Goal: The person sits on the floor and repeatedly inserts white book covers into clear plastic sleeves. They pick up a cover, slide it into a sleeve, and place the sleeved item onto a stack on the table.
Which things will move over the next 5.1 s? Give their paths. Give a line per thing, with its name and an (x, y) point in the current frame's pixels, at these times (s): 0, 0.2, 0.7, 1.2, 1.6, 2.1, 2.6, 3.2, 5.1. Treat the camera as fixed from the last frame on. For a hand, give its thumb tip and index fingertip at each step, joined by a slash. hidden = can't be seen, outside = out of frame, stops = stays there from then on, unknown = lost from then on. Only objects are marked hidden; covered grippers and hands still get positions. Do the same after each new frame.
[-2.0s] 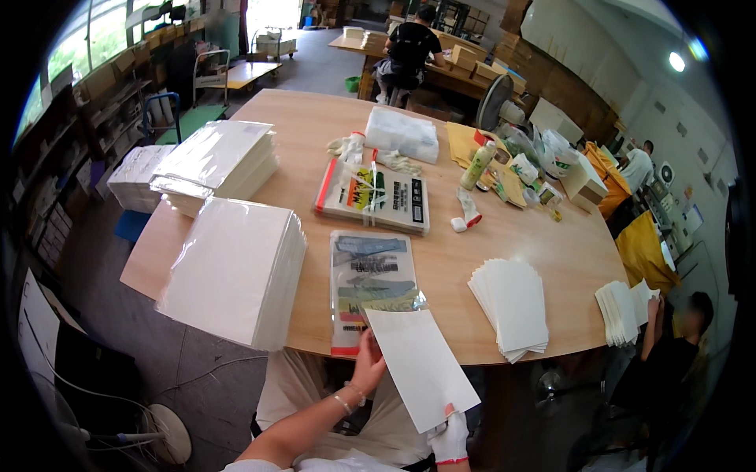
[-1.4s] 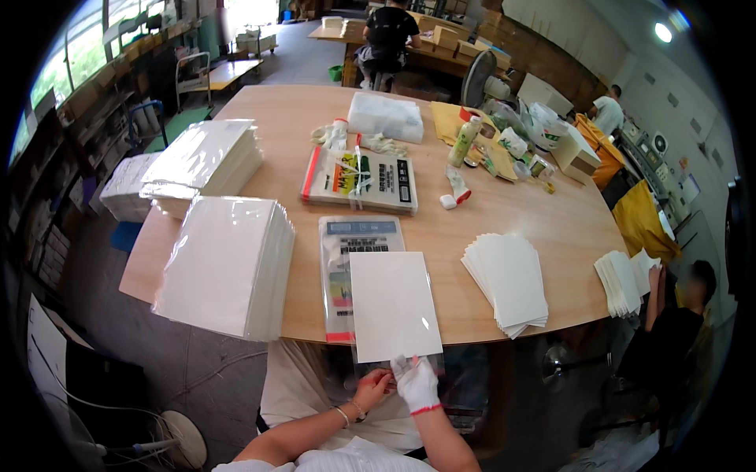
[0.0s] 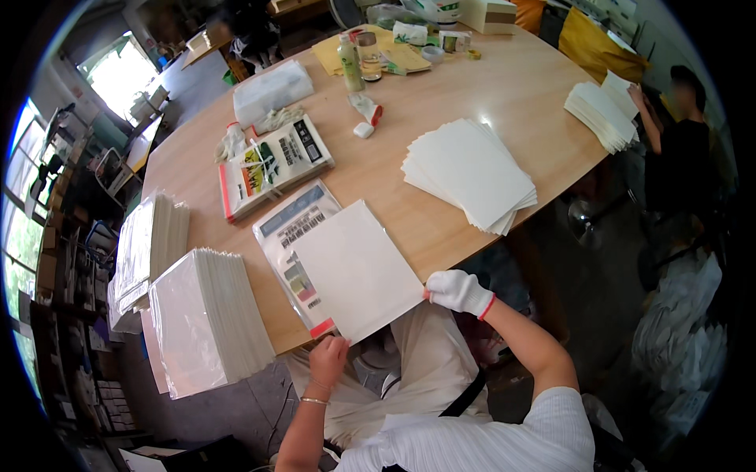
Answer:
white book cover: (358, 270) (357, 269) (323, 286) (192, 320) (187, 326) stops
clear printed plastic sleeve: (358, 270) (357, 269) (323, 286) (192, 320) (187, 326) stops
white book cover: (477, 171) (477, 171) (477, 171) (477, 171) (477, 171) (482, 167) (473, 188) (401, 300) (353, 265)
clear printed plastic sleeve: (295, 236) (295, 236) (295, 236) (295, 236) (295, 236) (320, 249) (320, 253) (311, 247) (352, 269)
left hand: (349, 345)/(342, 347) (339, 333)/(339, 340) (303, 350)/(293, 337) (180, 377)/(167, 359) (222, 385)/(218, 378) (328, 306)/(326, 287) (323, 289)/(321, 286) (308, 282)/(315, 288) (340, 350)/(346, 343)
right hand: (429, 298)/(431, 294) (423, 286)/(434, 283) (391, 324)/(385, 307) (243, 356)/(238, 352) (480, 236)/(485, 218) (506, 200)/(510, 201) (517, 217)/(510, 211) (458, 324)/(449, 310) (527, 310)/(526, 307)

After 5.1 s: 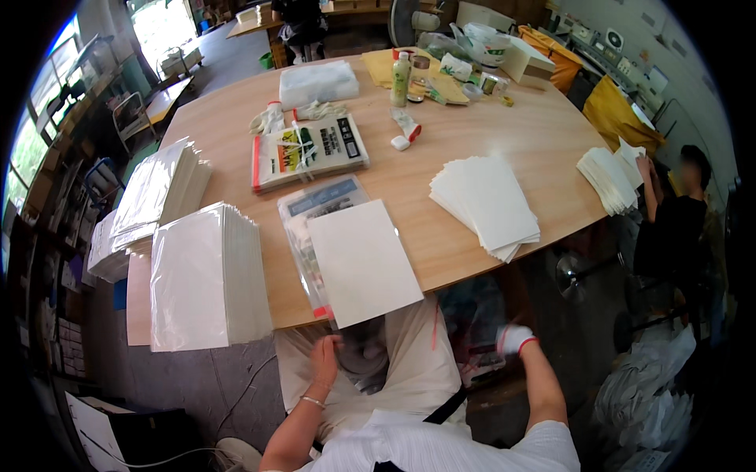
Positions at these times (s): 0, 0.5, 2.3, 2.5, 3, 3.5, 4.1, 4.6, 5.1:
white book cover: (365, 261) (362, 269) (190, 276) stops
clear printed plastic sleeve: (365, 263) (363, 268) (189, 276) stops
white book cover: (494, 202) (494, 202) (494, 202) (494, 202) (489, 200) (478, 238) (410, 298) (394, 282) (398, 301)
clear printed plastic sleeve: (307, 218) (307, 218) (307, 218) (307, 218) (339, 246) (345, 245) (337, 231) (336, 227) (381, 273)
left hand: (334, 338)/(340, 334) (343, 335)/(336, 333) (182, 315)/(166, 292) (287, 330)/(288, 318) (348, 287)/(342, 275) (334, 272)/(337, 264) (326, 266)/(324, 276) (346, 283)/(342, 283) (386, 320)/(395, 313)
right hand: (511, 337)/(510, 335) (425, 303)/(427, 302) (471, 313)/(474, 308) (497, 266)/(501, 263) (512, 233)/(515, 230) (533, 257)/(528, 245) (462, 326)/(451, 317) (439, 319)/(436, 319) (438, 337)/(431, 335)

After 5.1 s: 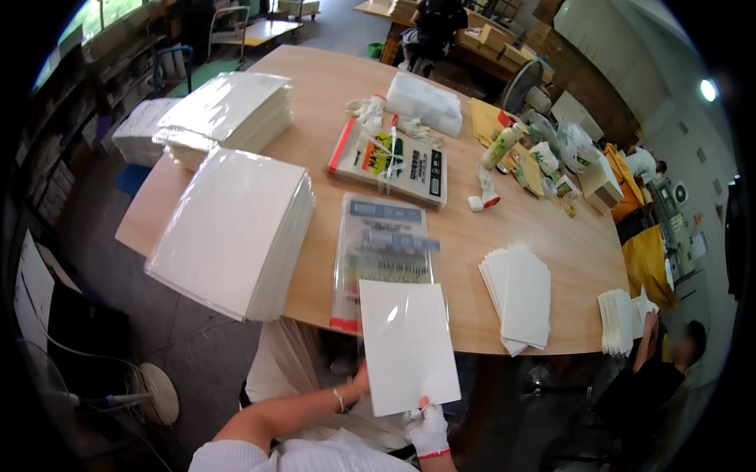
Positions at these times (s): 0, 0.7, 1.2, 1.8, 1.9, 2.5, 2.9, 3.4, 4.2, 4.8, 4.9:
white book cover: (409, 345) (405, 296) (400, 297) (399, 301) (397, 301) (285, 224) (229, 212) (226, 220) stops
clear printed plastic sleeve: (402, 309) (408, 300) (401, 300) (405, 303) (403, 303) (287, 225) (229, 212) (226, 220) stops
white book cover: (524, 297) (524, 297) (524, 297) (524, 297) (524, 297) (524, 297) (524, 297) (524, 297) (536, 299) (422, 343) (420, 339)
left hand: (385, 353)/(394, 351) (349, 352)/(359, 359) (336, 357)/(340, 353) (350, 342)/(342, 339) (346, 335)/(337, 339) (203, 279)/(203, 264) (162, 249)/(163, 225) (315, 340)/(316, 332) (359, 288)/(361, 286) (357, 283)/(355, 275) (360, 284)/(357, 280)
right hand: (428, 393)/(423, 388) (368, 367)/(372, 363) (478, 399)/(480, 402) (437, 354)/(441, 357) (437, 351)/(441, 357) (329, 312)/(326, 292) (262, 288)/(259, 275) (499, 338)/(507, 333) (540, 338)/(541, 332) (451, 390)/(449, 388) (446, 391)/(443, 391)

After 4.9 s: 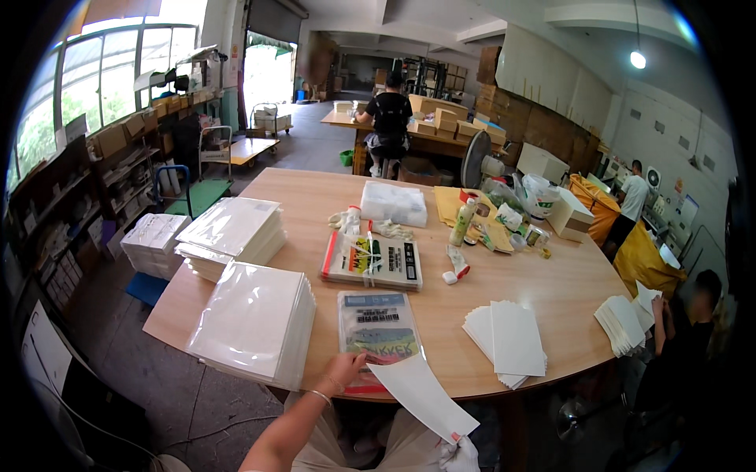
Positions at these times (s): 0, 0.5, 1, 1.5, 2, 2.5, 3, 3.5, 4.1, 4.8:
white book cover: (423, 396) (426, 394) (401, 370) (396, 365) (393, 367) (392, 368) (392, 375) (260, 305) (245, 316) (245, 316)
clear printed plastic sleeve: (380, 335) (382, 333) (401, 374) (395, 367) (393, 367) (392, 368) (392, 375) (260, 305) (245, 316) (245, 316)
clear printed plastic sleeve: hidden hidden (369, 312) (369, 312) (369, 312) (369, 312) (369, 312) (369, 312) (369, 312) (386, 339)
left hand: (361, 360)/(359, 359) (394, 383)/(395, 373) (400, 434)/(402, 429) (362, 420)/(372, 424) (349, 422)/(358, 423) (359, 421)/(356, 415) (353, 409)/(353, 409) (201, 336)/(201, 321) (217, 370)/(210, 361) (364, 371)/(365, 368)
right hand: (457, 433)/(455, 434) (449, 434)/(448, 424) (417, 416)/(414, 413) (377, 426)/(380, 421) (534, 420)/(532, 421) (436, 414)/(437, 411) (431, 412)/(437, 407) (303, 365)/(297, 353) (478, 373)/(485, 366) (537, 360)/(538, 362)

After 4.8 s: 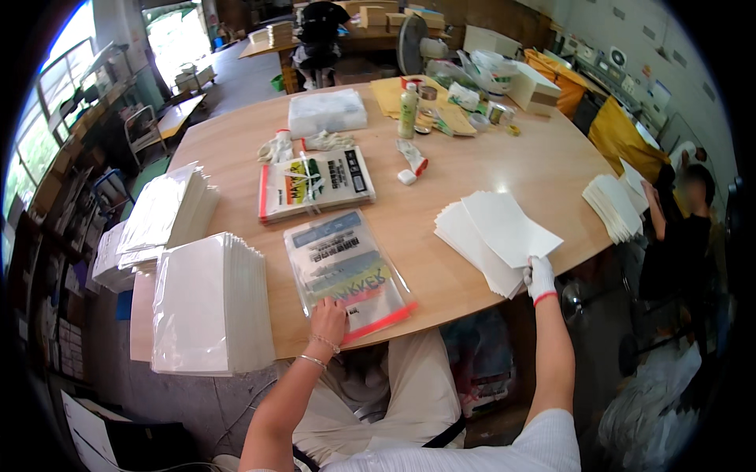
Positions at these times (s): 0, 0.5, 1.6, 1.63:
white book cover: (510, 228) (409, 349) (376, 313) (370, 303)
clear printed plastic sleeve: (347, 275) (341, 276) (376, 307) (370, 305)
left hand: (338, 313)/(339, 310) (331, 309)/(329, 302) (393, 375)/(395, 365) (390, 371)/(393, 363)
right hand: (531, 259)/(532, 261) (471, 365)/(461, 355) (403, 364)/(396, 359) (400, 354)/(392, 351)

